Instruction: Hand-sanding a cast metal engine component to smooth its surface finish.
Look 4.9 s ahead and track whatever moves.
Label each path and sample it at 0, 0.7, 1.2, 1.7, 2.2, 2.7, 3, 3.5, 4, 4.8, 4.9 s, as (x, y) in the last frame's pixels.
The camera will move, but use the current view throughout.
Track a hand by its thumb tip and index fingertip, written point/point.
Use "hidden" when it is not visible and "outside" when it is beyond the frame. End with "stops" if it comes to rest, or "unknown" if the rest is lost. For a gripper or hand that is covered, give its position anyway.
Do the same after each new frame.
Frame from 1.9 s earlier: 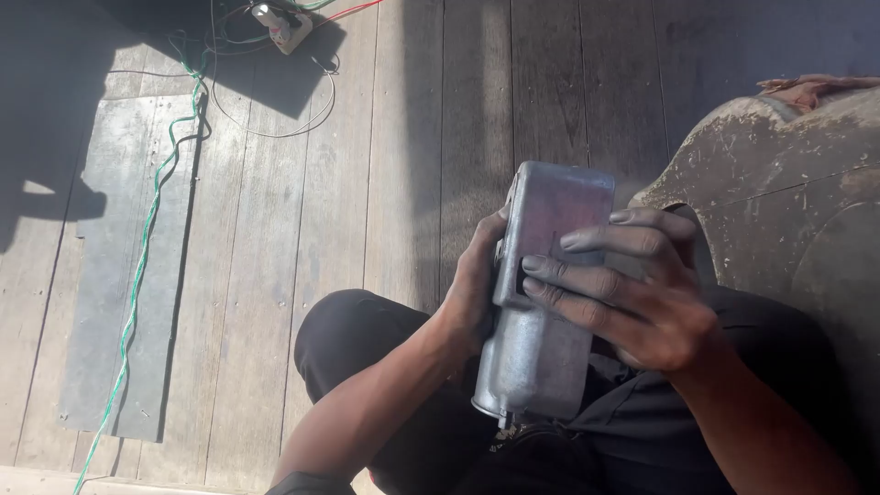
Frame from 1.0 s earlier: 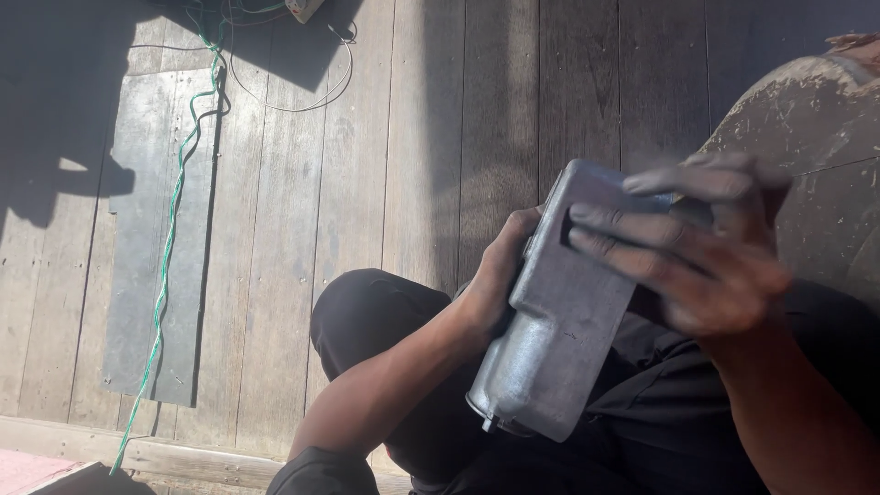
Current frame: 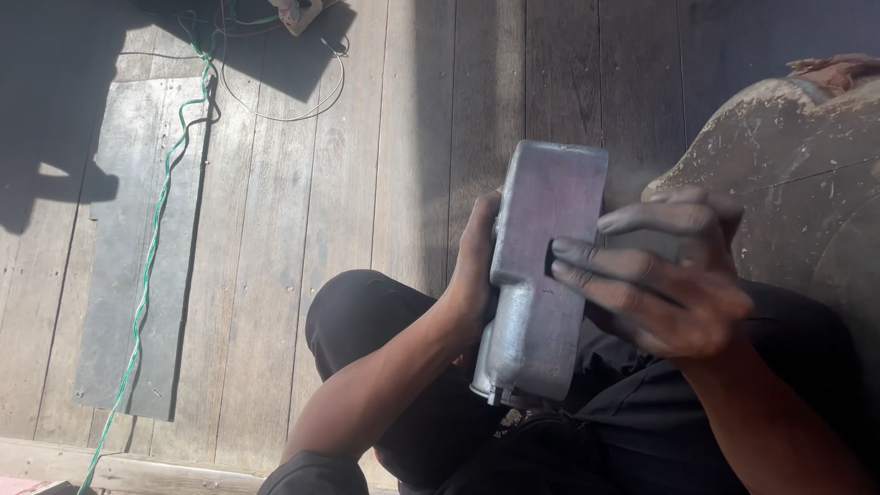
cast metal engine component: (543, 269) (547, 274) (548, 268) (541, 253) (538, 242) (539, 243) (560, 264) (558, 239) (539, 206) (549, 218) (550, 218)
small dark piece of sandpaper: (551, 258) (566, 221) (585, 206) (535, 288) (540, 320) (616, 220) (649, 160) (624, 144) (599, 161) (614, 186) (605, 171)
left hand: (489, 204)/(534, 192) (506, 204)/(540, 197) (502, 199)/(551, 190) (488, 191)/(527, 170) (476, 183)/(523, 165) (479, 181)/(537, 173) (506, 196)/(572, 210) (539, 226)/(510, 175) (569, 256)/(482, 173) (591, 272)/(486, 184) (595, 274)/(487, 186)
right hand: (562, 267)/(561, 270) (554, 241)/(574, 233) (566, 217)/(589, 213) (547, 296)/(542, 304) (538, 331)/(549, 338) (615, 241)/(632, 239) (662, 176)/(673, 161) (648, 207)/(624, 155) (569, 260)/(599, 181) (574, 280)/(618, 224) (573, 280)/(613, 185)

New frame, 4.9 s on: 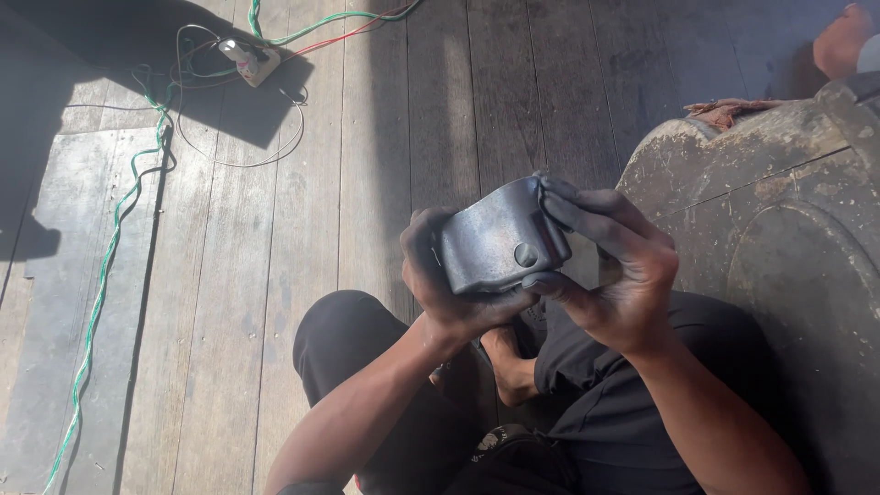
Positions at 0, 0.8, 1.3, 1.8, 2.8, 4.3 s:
cast metal engine component: (502, 237) (493, 238) (504, 252) (520, 259) (527, 266) (542, 273)
small dark piece of sandpaper: (542, 195) (535, 232) (564, 225) (589, 218) (574, 239) (636, 238)
left hand: (542, 283)/(447, 212) (510, 276)/(463, 199) (518, 298)/(468, 204) (545, 304)/(483, 205) (555, 308)/(500, 212) (548, 316)/(513, 214)
right hand: (525, 287)/(549, 206) (537, 285)/(539, 254) (566, 297)/(552, 178) (599, 216)/(576, 237) (582, 220)/(567, 259) (636, 230)/(661, 219)

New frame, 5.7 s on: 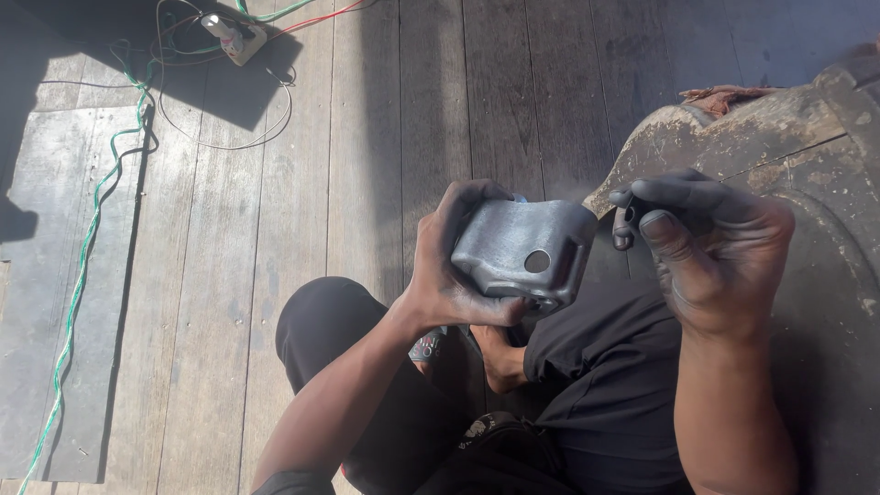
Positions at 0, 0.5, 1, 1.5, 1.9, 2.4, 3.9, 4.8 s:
cast metal engine component: (524, 253) (514, 248) (505, 244) (502, 242) (499, 245) (502, 262) (506, 267) (501, 247)
small dark piece of sandpaper: (638, 214) (569, 237) (555, 228) (551, 220) (568, 235) (558, 213) (583, 250) (566, 239)
left hand: (525, 309)/(505, 199) (522, 293)/(502, 199) (513, 286)/(484, 201) (514, 278)/(481, 200) (514, 279)/(476, 202) (508, 290)/(489, 211) (509, 303)/(496, 216) (511, 284)/(481, 204)
right hand: (640, 233)/(650, 196) (580, 244)/(587, 246) (583, 233)/(564, 229) (587, 215)/(559, 215) (588, 248)/(588, 256) (566, 214)/(573, 200) (586, 258)/(599, 241) (598, 242)/(578, 236)

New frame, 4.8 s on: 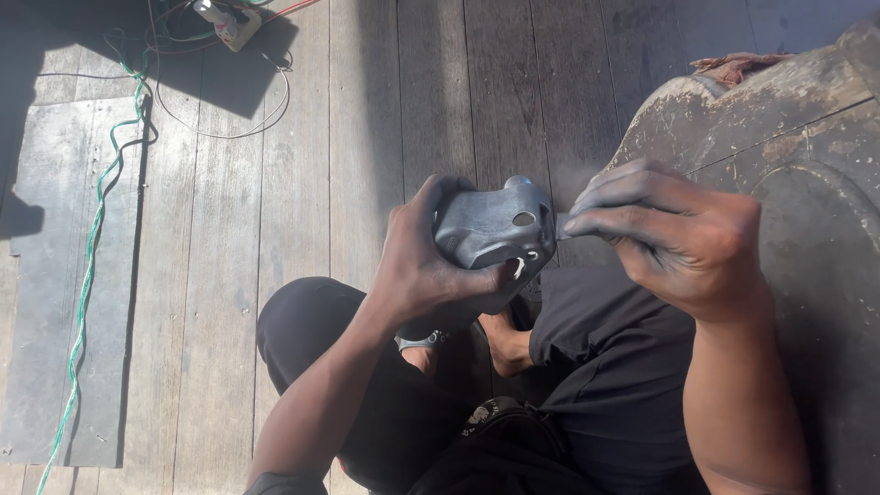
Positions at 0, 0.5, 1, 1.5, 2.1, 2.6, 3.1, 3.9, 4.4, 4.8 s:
cast metal engine component: (495, 237) (495, 243) (498, 250) (502, 248) (504, 249) (499, 241) (504, 235) (451, 230) (447, 230) (457, 232)
small dark piece of sandpaper: (562, 227) (552, 236) (553, 231) (573, 273) (611, 195) (567, 206) (558, 192) (479, 204) (481, 209) (513, 194)
left hand: (506, 275)/(473, 191) (506, 282)/(479, 193) (506, 289)/(486, 198) (512, 293)/(484, 199) (514, 295)/(489, 199) (514, 292)/(476, 194) (515, 285)/(466, 185) (491, 242)/(442, 177) (495, 243)/(448, 174) (521, 262)/(495, 199)
right hand: (597, 228)/(575, 223) (580, 237)/(563, 239) (576, 231)/(560, 229) (594, 277)/(588, 278) (615, 215)/(630, 181) (580, 226)/(582, 194) (563, 214)/(564, 192) (494, 280)/(485, 230) (512, 281)/(485, 233) (525, 260)/(529, 216)

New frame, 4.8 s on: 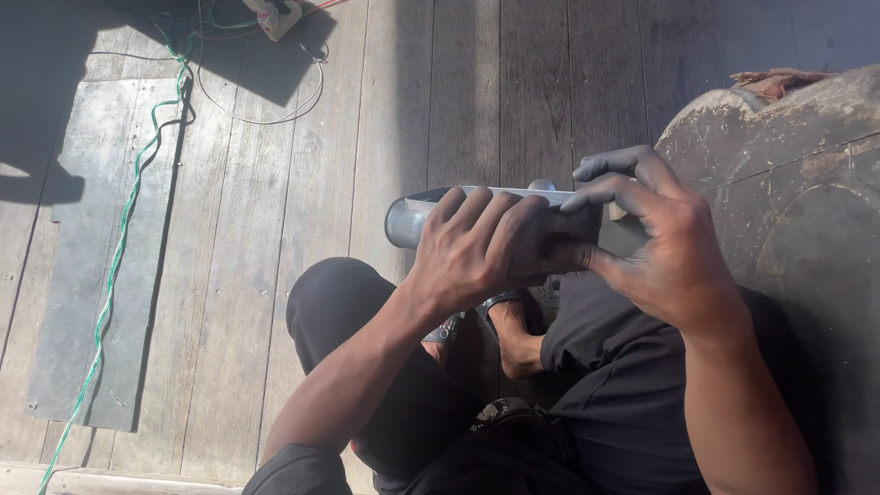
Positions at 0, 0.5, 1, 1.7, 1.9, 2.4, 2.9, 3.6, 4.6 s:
cast metal engine component: (495, 223) (495, 218) (533, 159) (492, 176) (493, 178) (503, 181) (492, 176) (523, 196) (557, 235)
small dark piece of sandpaper: (554, 189) (601, 172) (653, 153) (572, 212) (552, 227) (542, 227) (551, 193) (553, 228) hidden
left hand: (554, 259)/(536, 193) (524, 242)/(543, 213) (569, 256)/(408, 123) (431, 123)/(462, 139) (431, 121)/(458, 137) (460, 130)/(482, 147) (455, 137)/(478, 150) (542, 200)/(504, 162) (576, 242)/(545, 199)
right hand: (561, 255)/(571, 211) (551, 282)/(527, 251) (672, 163)/(627, 174) (555, 210)/(534, 226) (549, 224)/(537, 232) (528, 229)/(534, 236) (546, 203)/(534, 223) (541, 226)/(545, 237) (618, 172)/(581, 197)

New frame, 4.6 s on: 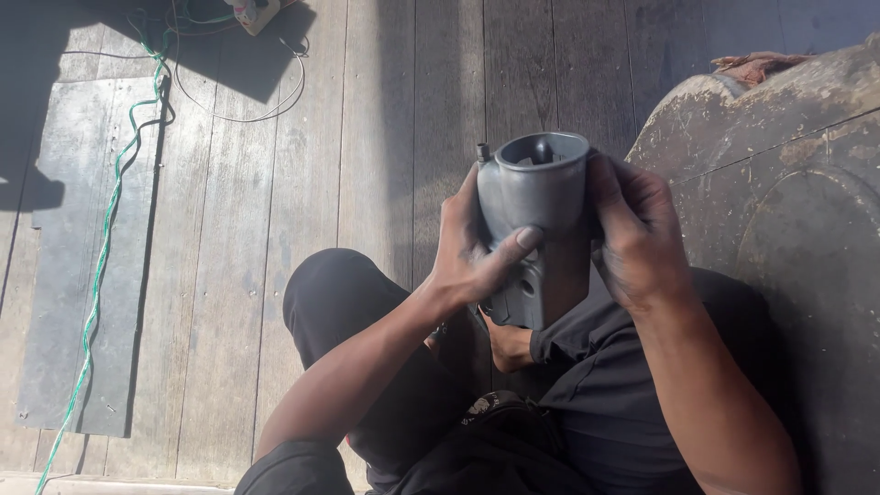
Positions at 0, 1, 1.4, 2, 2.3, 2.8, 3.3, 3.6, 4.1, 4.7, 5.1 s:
cast metal engine component: (536, 227) (541, 206) (544, 203) (538, 221) (511, 211) (521, 221) (507, 222) (509, 216) (514, 228) (503, 220) (524, 215)
small dark piece of sandpaper: hidden hidden hidden hidden (537, 190) (556, 173) (521, 212) (510, 207) (551, 184) (544, 179) hidden
left hand: (553, 233)/(524, 192) (532, 193)/(518, 176) (541, 217)/(525, 159) (535, 186)/(532, 193) (481, 183)/(499, 174) (499, 223)/(516, 184) (501, 215)/(498, 186) (520, 210)/(492, 184) (510, 217)/(510, 191) (502, 215)/(486, 171) (529, 232)/(501, 155)
right hand: (595, 162)/(560, 188) (590, 161)/(560, 188) (605, 138)/(584, 187) (574, 146)/(552, 191) (537, 204)/(515, 159) (555, 175)/(530, 201) (513, 220)/(534, 207) (506, 213)/(532, 207) (542, 185)/(544, 215) (542, 169)/(521, 206) (570, 154)/(552, 201)

